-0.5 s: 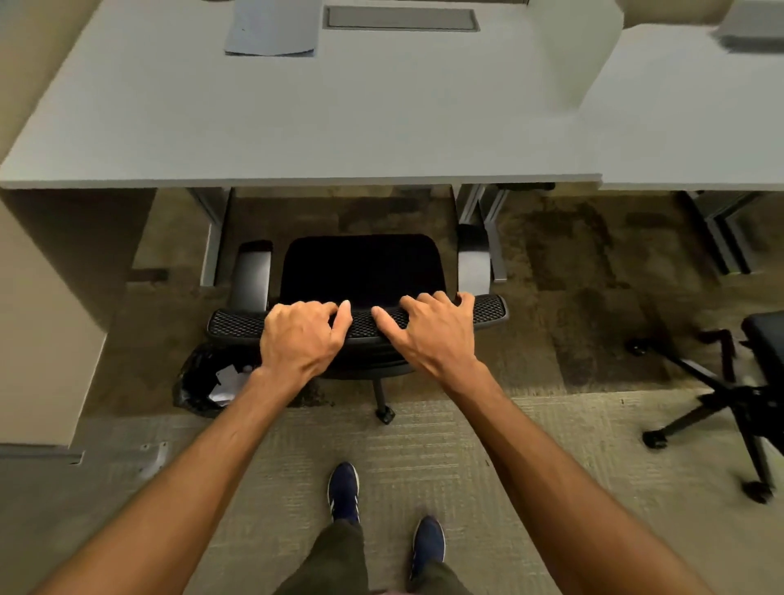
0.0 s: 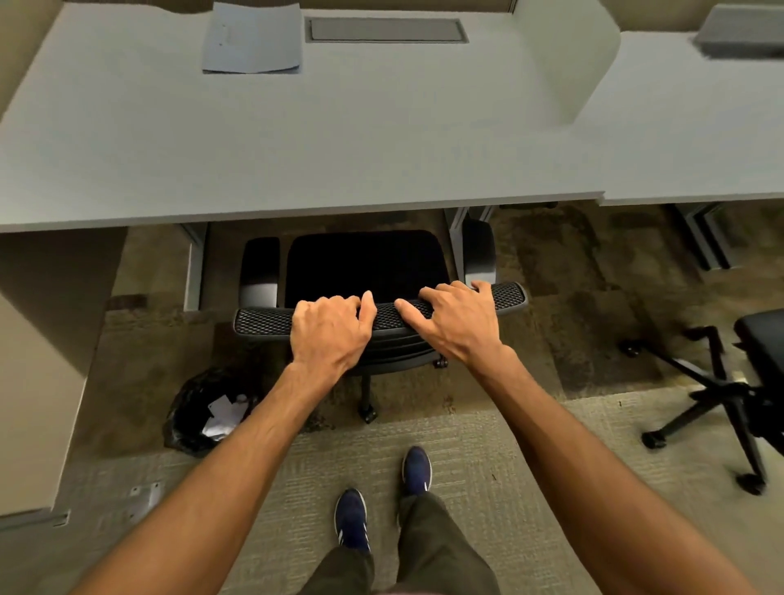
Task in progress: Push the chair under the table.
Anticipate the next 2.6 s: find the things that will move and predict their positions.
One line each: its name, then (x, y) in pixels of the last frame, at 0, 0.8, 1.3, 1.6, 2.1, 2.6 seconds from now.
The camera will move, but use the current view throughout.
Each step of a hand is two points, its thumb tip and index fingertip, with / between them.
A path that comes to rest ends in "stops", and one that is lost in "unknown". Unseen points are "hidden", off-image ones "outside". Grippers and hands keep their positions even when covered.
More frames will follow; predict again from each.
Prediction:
black office chair with mesh back: (381, 319) (421, 248) (413, 215) (403, 201) (393, 199) (395, 202)
left hand: (367, 292)/(351, 331) (405, 223)/(392, 262) (396, 186)/(380, 225) (385, 173)/(371, 207) (374, 173)/(362, 204) (383, 173)/(362, 208)
right hand: (401, 299)/(426, 309) (435, 227)/(453, 243) (426, 191)/(447, 215) (416, 180)/(439, 205) (406, 180)/(428, 201) (407, 177)/(427, 196)

